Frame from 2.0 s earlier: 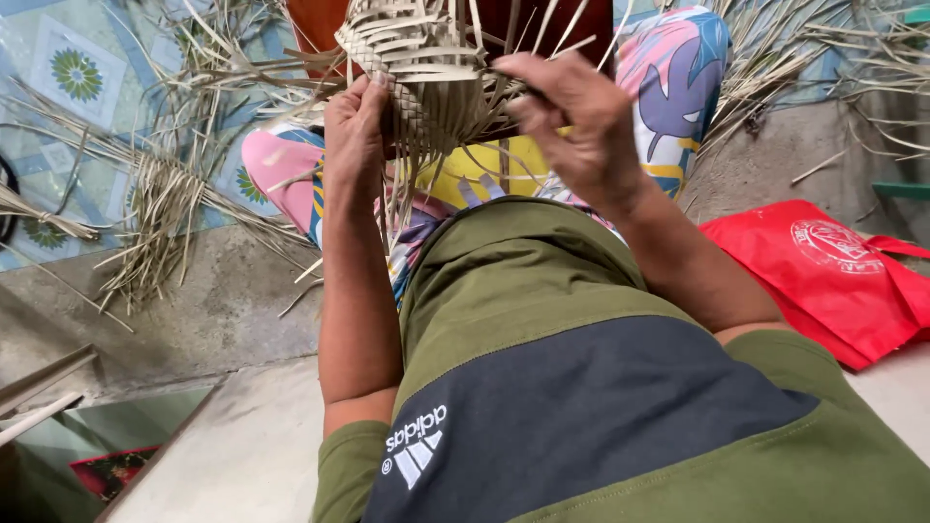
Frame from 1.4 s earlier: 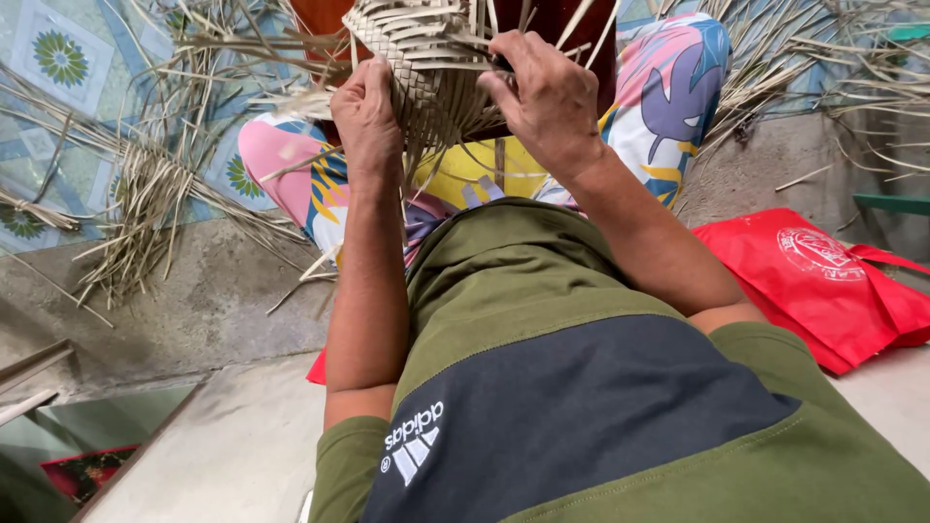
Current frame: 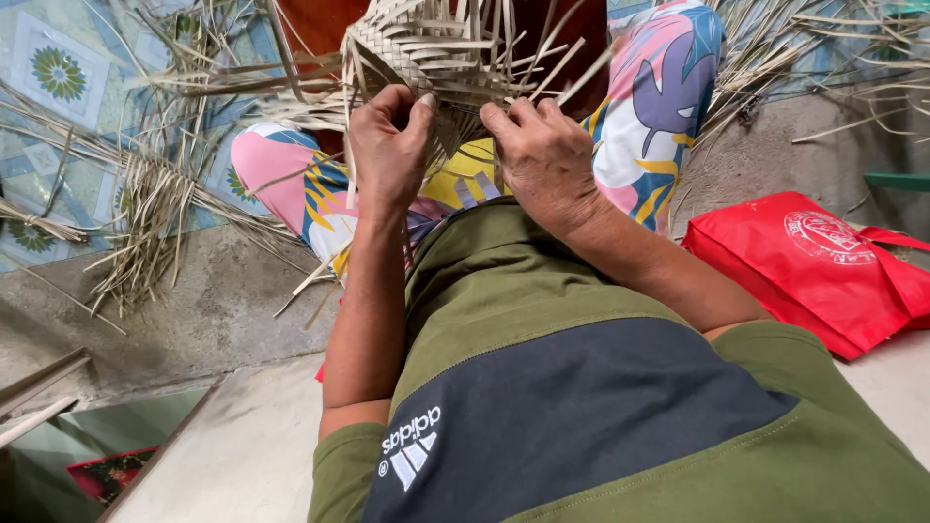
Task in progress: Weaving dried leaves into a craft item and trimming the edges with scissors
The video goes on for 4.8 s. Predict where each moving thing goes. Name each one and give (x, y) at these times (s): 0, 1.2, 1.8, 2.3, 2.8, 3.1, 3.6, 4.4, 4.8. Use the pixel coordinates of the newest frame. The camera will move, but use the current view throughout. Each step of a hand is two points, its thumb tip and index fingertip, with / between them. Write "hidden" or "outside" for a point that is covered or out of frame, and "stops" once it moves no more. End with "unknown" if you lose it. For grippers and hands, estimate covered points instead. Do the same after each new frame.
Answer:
woven dried-leaf basket: (421, 70) (417, 74) (417, 75) (416, 69) (414, 72) (410, 73) (403, 79) stops
thin black weaving tool: hidden (473, 110) (469, 108) (461, 103) (452, 98) hidden hidden (453, 110) hidden
left hand: (427, 94)/(427, 119) (421, 120)/(434, 118) (419, 118)/(429, 122) (421, 125)/(434, 130) (392, 126)/(405, 104) (418, 123)/(421, 116) (397, 151)/(398, 140) (402, 118)/(399, 115) (415, 104)/(398, 126)
right hand: (514, 122)/(491, 111) (492, 119)/(478, 106) (482, 113)/(472, 98) (479, 105)/(470, 100) (461, 95)/(464, 95) (466, 107)/(460, 106) (452, 110)/(454, 106) (460, 112)/(453, 107) (461, 117)/(449, 113)

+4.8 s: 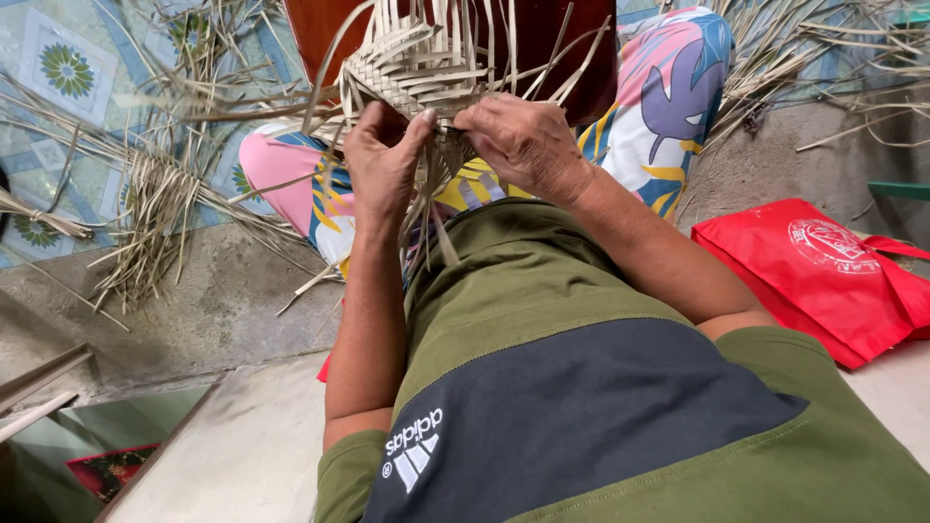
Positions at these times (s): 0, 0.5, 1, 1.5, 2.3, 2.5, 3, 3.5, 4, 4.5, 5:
woven dried-leaf basket: (413, 84) (402, 90) (387, 87) (425, 76) (444, 84) (442, 88) (447, 91) (443, 92) (435, 96) (437, 97) (435, 106)
thin black weaving tool: hidden hidden hidden (549, 110) (482, 117) (514, 123) (482, 124) (519, 128) (507, 130) (494, 131) (482, 133)
left hand: (427, 111)/(409, 133) (407, 121)/(400, 141) (378, 123)/(374, 132) (418, 116)/(407, 141) (420, 107)/(431, 121) (446, 108)/(448, 121) (451, 114)/(441, 135) (443, 132)/(452, 130) (432, 141)/(451, 143) (434, 144)/(449, 151) (456, 152)/(468, 142)
right hand: (471, 125)/(460, 121) (500, 121)/(472, 122) (551, 107)/(531, 106) (546, 117)/(536, 101) (525, 114)/(495, 114) (526, 135)/(499, 125) (514, 132)/(499, 125) (522, 133)/(495, 126) (504, 128)/(492, 124) (512, 121)/(495, 120) (489, 135)/(492, 134)

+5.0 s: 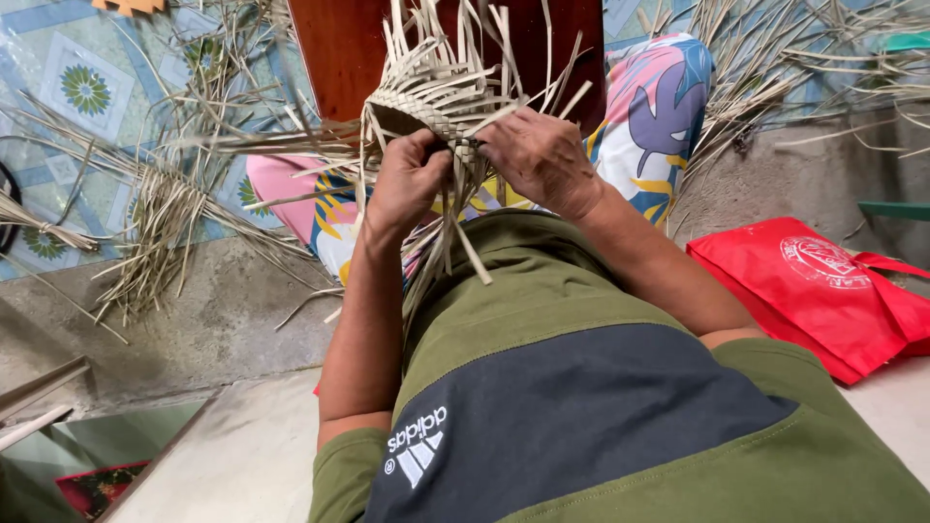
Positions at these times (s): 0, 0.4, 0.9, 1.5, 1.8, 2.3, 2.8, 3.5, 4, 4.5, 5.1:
woven dried-leaf basket: (430, 116) (430, 107) (430, 108) (422, 113) (422, 116) (415, 120) (415, 114) (403, 110) stops
thin black weaving tool: (474, 141) (470, 129) (466, 132) (460, 136) (466, 143) (462, 149) hidden hidden hidden (589, 104) hidden
left hand: (450, 160)/(461, 150) (417, 151)/(434, 131) (424, 174)/(425, 168) (423, 150)/(419, 142) (420, 152)/(418, 143) (425, 144)/(420, 146) (427, 142)/(420, 158) (411, 143)/(402, 154) (398, 136)/(390, 150) (395, 129)/(401, 132) (413, 143)/(414, 151)
right hand: (480, 142)/(483, 142) (476, 129)/(473, 119) (469, 134)/(467, 128) (471, 135)/(464, 130) (472, 137)/(464, 134) (468, 145)/(460, 143) (485, 153)/(466, 149) (528, 149)/(519, 144) (565, 139)/(560, 138) (574, 123)/(565, 105) (480, 142)/(457, 134)

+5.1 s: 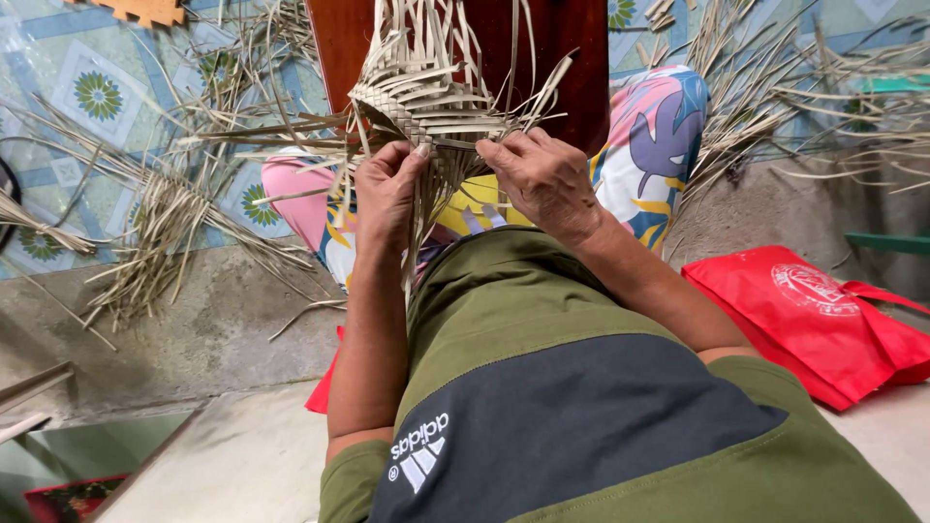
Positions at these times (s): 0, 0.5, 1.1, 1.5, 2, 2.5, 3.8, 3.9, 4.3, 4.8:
woven dried-leaf basket: (421, 116) (428, 128) (430, 127) (434, 126) (430, 131) (427, 134) (421, 132) (420, 129) (420, 138) (418, 128)
left hand: (432, 151)/(432, 159) (442, 153)/(442, 159) (448, 153)/(449, 162) (438, 155)/(436, 170) (438, 162)/(442, 165) (429, 173)/(443, 170) (450, 183)/(453, 178) (451, 195)/(452, 192) (435, 173)/(435, 176) (429, 151)/(425, 152)
right hand: (497, 153)/(476, 144) (510, 166)/(489, 157) (512, 169)/(496, 162) (492, 170)/(483, 166) (498, 163)/(485, 160) (487, 163)/(477, 157) (474, 167)/(472, 158) (473, 164)/(477, 159) (471, 169)/(467, 160) (478, 157)/(473, 146)

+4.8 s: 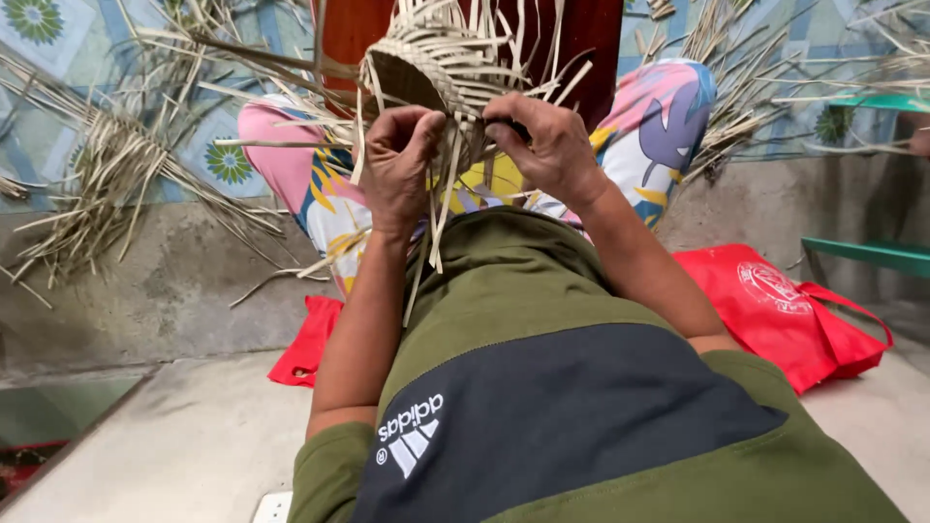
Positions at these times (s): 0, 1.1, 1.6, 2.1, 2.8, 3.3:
woven dried-leaf basket: (427, 87) (430, 79) (429, 80) (433, 82) (416, 67) (424, 67)
thin black weaving tool: (485, 122) (489, 123) hidden hidden hidden (609, 108)
left hand: (436, 114)/(431, 115) (436, 128)/(435, 96) (442, 108)/(438, 123) (430, 116)/(421, 127) (411, 97)/(406, 103) (429, 112)/(425, 98)
right hand: (490, 125)/(486, 112) (488, 128)/(484, 115) (494, 117)/(472, 112) (527, 126)/(488, 114) (583, 116)/(562, 101) (599, 111)/(591, 92)

